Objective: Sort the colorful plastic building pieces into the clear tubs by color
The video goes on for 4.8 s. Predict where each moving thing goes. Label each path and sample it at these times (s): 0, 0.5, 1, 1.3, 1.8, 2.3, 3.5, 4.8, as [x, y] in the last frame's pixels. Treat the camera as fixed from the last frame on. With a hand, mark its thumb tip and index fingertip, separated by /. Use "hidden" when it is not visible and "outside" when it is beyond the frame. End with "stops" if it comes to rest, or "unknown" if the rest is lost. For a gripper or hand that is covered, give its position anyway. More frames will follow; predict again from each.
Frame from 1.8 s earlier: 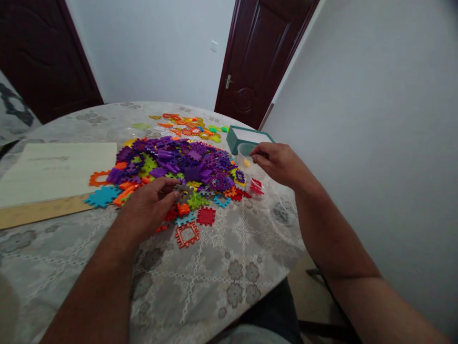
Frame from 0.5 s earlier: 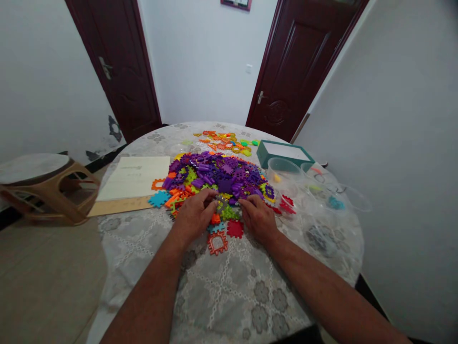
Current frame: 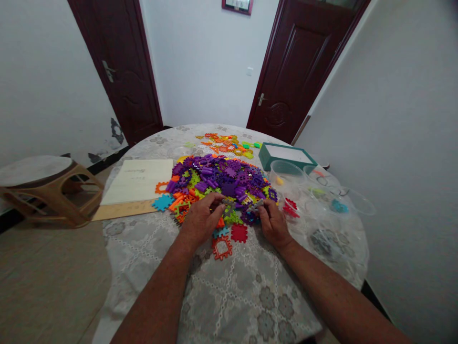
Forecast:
gray plastic gear piece: [256, 205] [259, 207] [251, 208] [247, 212] [274, 206] [337, 234] hidden hidden
gray plastic gear piece: [228, 203] [226, 203] [237, 211] [239, 215] [273, 208] [337, 236] hidden hidden
purple toothed building piece: hidden hidden hidden hidden hidden [255, 213] [260, 219] [253, 234]
left hand: [223, 206]/[226, 201] [222, 204]/[223, 197] [232, 211]/[233, 207] [241, 217]/[237, 211] [235, 206]/[227, 200] [228, 247]/[229, 220] [236, 245]/[233, 225] [238, 243]/[233, 230]
right hand: [261, 209]/[258, 205] [263, 209]/[260, 212] [252, 212]/[247, 212] [249, 212]/[246, 211] [284, 211]/[282, 207] [347, 224]/[345, 218] [263, 223]/[254, 213] [253, 233]/[248, 226]

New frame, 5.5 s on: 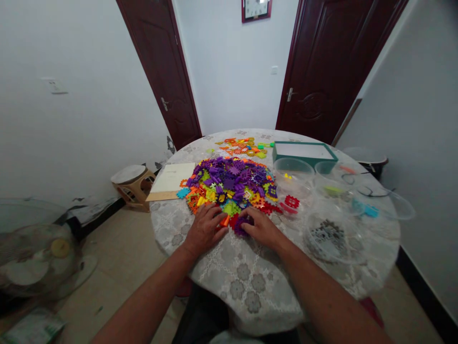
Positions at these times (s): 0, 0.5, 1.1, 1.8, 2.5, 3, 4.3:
purple toothed building piece: [243, 225] [240, 225] [249, 215] [244, 215] [239, 218] [239, 215] [270, 181]
red square building piece: [234, 222] [233, 222] [229, 208] [226, 205] [223, 203] stops
left hand: [227, 228]/[228, 217] [229, 228]/[232, 220] [220, 209]/[220, 211] [223, 215]/[226, 211] [220, 212]/[225, 208] [220, 210]/[225, 208] [216, 207]/[222, 202]
right hand: [244, 225]/[238, 220] [243, 225]/[238, 220] [248, 213]/[247, 206] [244, 213]/[239, 206] [240, 214]/[236, 209] [241, 211]/[237, 205] [275, 182]/[272, 175]

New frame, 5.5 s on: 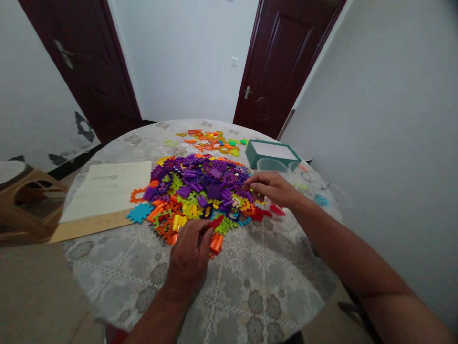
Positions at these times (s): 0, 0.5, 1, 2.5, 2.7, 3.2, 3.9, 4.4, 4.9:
red square building piece: [214, 224] [223, 227] [223, 230] [243, 221] [244, 215] [248, 208] [245, 214] [283, 191] [282, 202]
purple toothed frame piece: hidden hidden hidden hidden hidden [243, 206] hidden hidden [246, 220]
left hand: [211, 228]/[213, 223] [219, 230]/[219, 224] [224, 233]/[225, 228] [239, 219]/[236, 220] [244, 215]/[244, 213] [235, 206]/[236, 210] [234, 207]/[232, 205] [230, 208]/[230, 201] [241, 215]/[243, 209]
right hand: [250, 186]/[245, 187] [280, 175]/[274, 172] [245, 240]/[235, 225] [259, 216]/[252, 216] [260, 213]/[255, 205] [262, 212]/[258, 201] [256, 221]/[253, 209] [296, 196]/[288, 185] [254, 218]/[249, 207]

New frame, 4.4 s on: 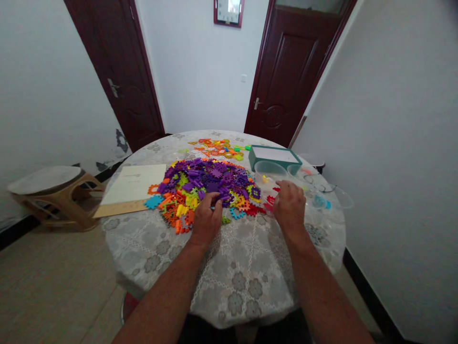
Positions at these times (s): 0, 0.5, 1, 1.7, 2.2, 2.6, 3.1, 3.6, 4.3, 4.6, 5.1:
red square building piece: [276, 191] [275, 201] stops
purple toothed frame piece: hidden [236, 213] [238, 214] [238, 216] [243, 207] [261, 208] [273, 155] hidden hidden hidden [269, 148]
lime green gear piece: [225, 220] [225, 220] [225, 220] [221, 219] [229, 212] [235, 206] [231, 203] [231, 205] [237, 208] [239, 212] [240, 211]
left hand: [221, 200]/[221, 195] [229, 206]/[232, 202] [205, 197]/[208, 194] [218, 224]/[214, 215] [222, 215]/[221, 207] [235, 203]/[233, 204] [232, 207]/[230, 200] [233, 207]/[231, 200] [236, 213]/[236, 206] [239, 217]/[240, 209] [239, 218]/[240, 208]
right hand: [281, 193]/[275, 183] [242, 210]/[238, 202] [245, 211]/[240, 207] [245, 213]/[239, 208] [247, 208]/[241, 201] [266, 206]/[261, 209] [280, 152]/[274, 149] [286, 175]/[275, 175] [270, 179]/[270, 178] [269, 184]/[269, 184] [270, 152]/[272, 153]

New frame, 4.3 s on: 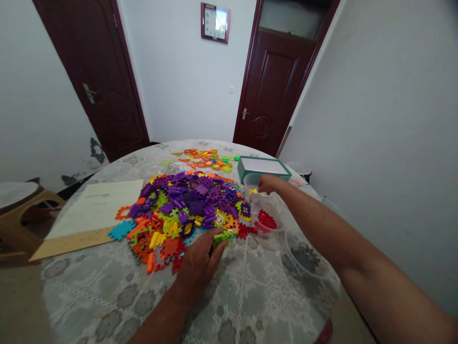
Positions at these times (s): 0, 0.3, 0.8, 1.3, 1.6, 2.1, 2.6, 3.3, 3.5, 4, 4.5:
lime green gear piece: [225, 236] [228, 240] [228, 240] [224, 237] [229, 239] [230, 245] [235, 250] [239, 258] [243, 261] [286, 195] [290, 199]
left hand: [223, 242]/[223, 232] [227, 246]/[229, 235] [227, 247]/[229, 235] [225, 239]/[224, 236] [230, 246]/[230, 237] [231, 245]/[229, 232] [223, 252]/[235, 248] [229, 257]/[241, 241] [233, 261]/[246, 243] [223, 252]/[237, 241] [221, 250]/[234, 244]
right hand: [261, 194]/[260, 193] [260, 199]/[260, 199] [259, 166]/[262, 166] [234, 218]/[229, 218] [234, 235]/[231, 237] [238, 258]/[240, 259] [241, 249]/[240, 248] [241, 255]/[235, 263] [244, 250]/[235, 261] [289, 199]/[286, 196] [300, 182]/[296, 182]

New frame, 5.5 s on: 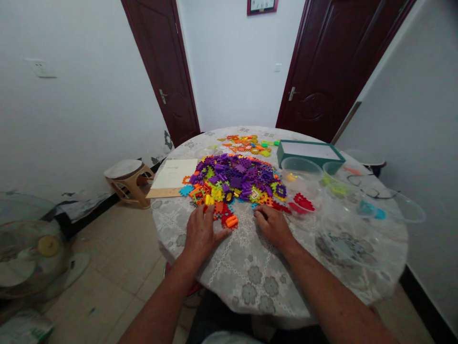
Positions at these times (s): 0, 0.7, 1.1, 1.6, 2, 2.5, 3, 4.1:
orange ribbed building piece: [231, 222] [256, 223] [264, 211] [266, 202] [265, 198] [320, 176] [377, 202] [335, 214]
left hand: [227, 229]/[214, 207] [254, 229]/[246, 212] [258, 220]/[253, 210] [245, 209]/[245, 211] [242, 206]/[244, 204] [242, 205]/[245, 201] [243, 204]/[243, 193] [236, 201]/[237, 194]
right hand: [257, 213]/[252, 213] [259, 228]/[257, 224] [268, 212]/[263, 213] [270, 203]/[265, 200] [266, 203]/[263, 201] [322, 179]/[320, 182] [382, 208]/[377, 205] [253, 224]/[249, 217]

